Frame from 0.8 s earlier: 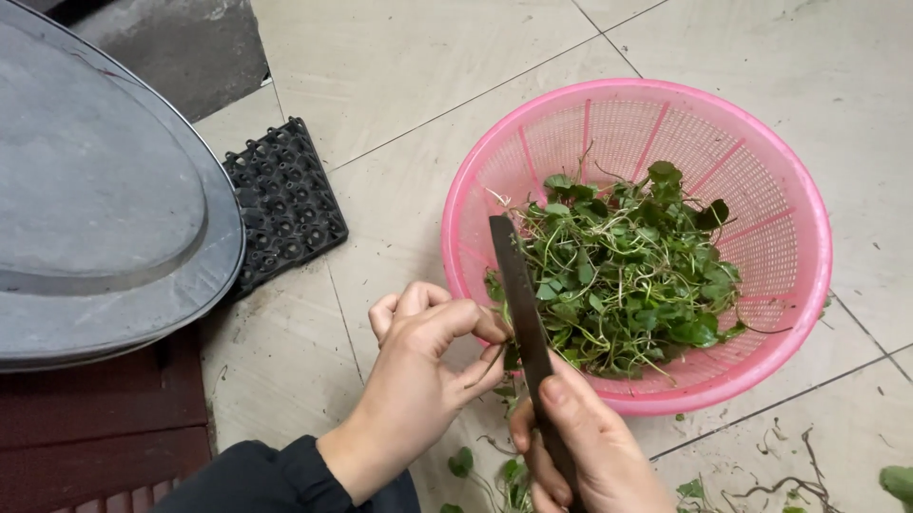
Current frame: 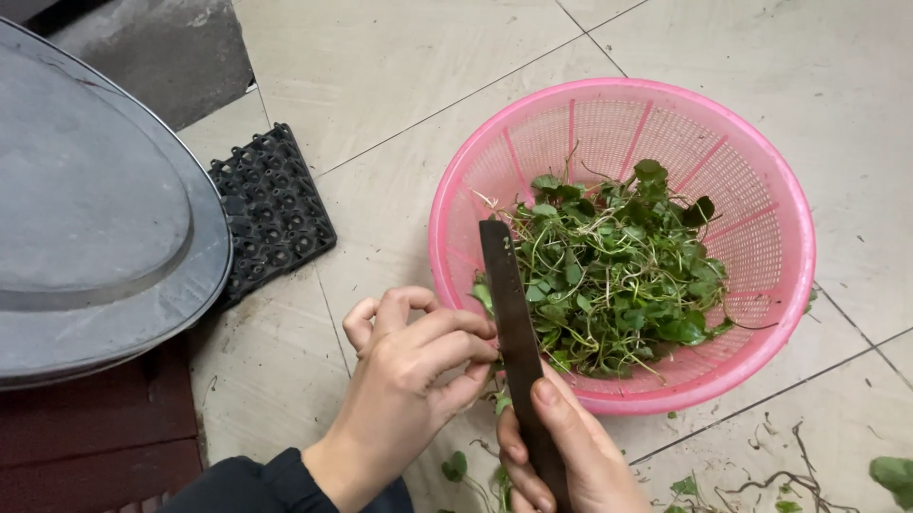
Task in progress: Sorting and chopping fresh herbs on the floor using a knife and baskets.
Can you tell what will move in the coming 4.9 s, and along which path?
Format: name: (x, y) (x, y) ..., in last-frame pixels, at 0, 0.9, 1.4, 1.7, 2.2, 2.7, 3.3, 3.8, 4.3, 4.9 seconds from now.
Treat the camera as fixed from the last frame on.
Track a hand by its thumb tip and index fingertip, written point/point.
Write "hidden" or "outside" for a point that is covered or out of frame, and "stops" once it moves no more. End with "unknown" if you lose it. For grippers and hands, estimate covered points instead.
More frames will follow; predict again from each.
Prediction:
dark cleaver with wooden handle: (524, 363) (516, 361) (669, 328) (608, 349) (505, 370) (514, 363) (524, 364) (498, 375) (520, 356) (524, 358)
trailing herb sprig with round leaves: (496, 363) (497, 362) (486, 346) (470, 337) (463, 326) (465, 321) (482, 333) (466, 352) (484, 326) (506, 334)
left hand: (487, 370)/(491, 363) (484, 375)/(484, 363) (448, 337)/(455, 332) (416, 300)/(421, 298) (407, 290)/(422, 293) (417, 300)/(462, 311) (477, 346)/(488, 343) (469, 343)/(485, 354) (478, 332)/(493, 331) (504, 334)/(514, 331)
right hand: (543, 389)/(503, 344) (528, 394)/(513, 355) (695, 314)/(651, 294) (637, 352)/(575, 322) (522, 407)/(491, 356) (538, 383)/(501, 384) (556, 382)/(507, 402) (511, 409)/(492, 385) (546, 399)/(503, 389) (525, 404)/(535, 337)

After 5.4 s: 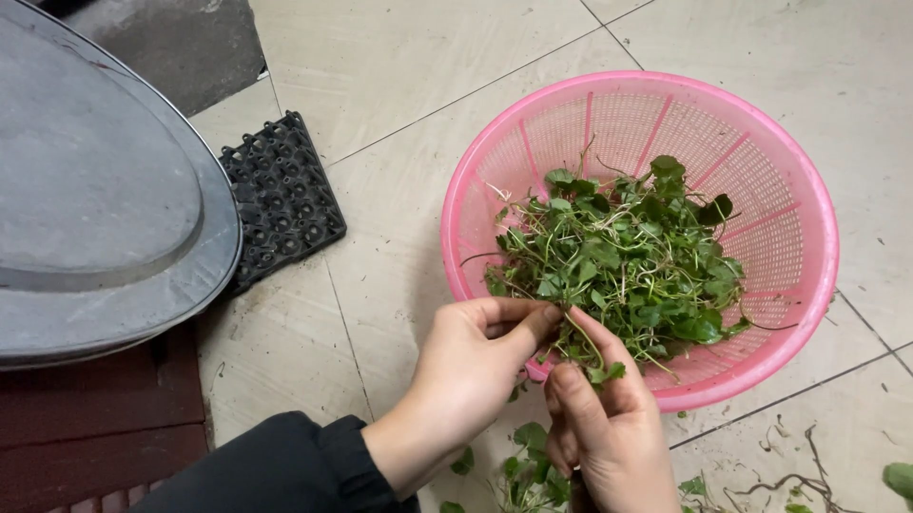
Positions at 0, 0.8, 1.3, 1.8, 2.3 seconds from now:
dark cleaver with wooden handle: (565, 339) (577, 326) (545, 344) (836, 466) (584, 428)
trailing herb sprig with round leaves: (552, 322) (543, 326) (477, 342) (482, 328) (487, 321)
left hand: (544, 322)/(554, 323) (533, 316)/(546, 313) (461, 297)/(478, 295) (440, 273)/(459, 275) (456, 286)/(473, 295)
right hand: (561, 371)/(570, 311) (575, 359)/(582, 300) (550, 401)/(555, 341) (888, 480)/(859, 418) (608, 505)/(534, 402)

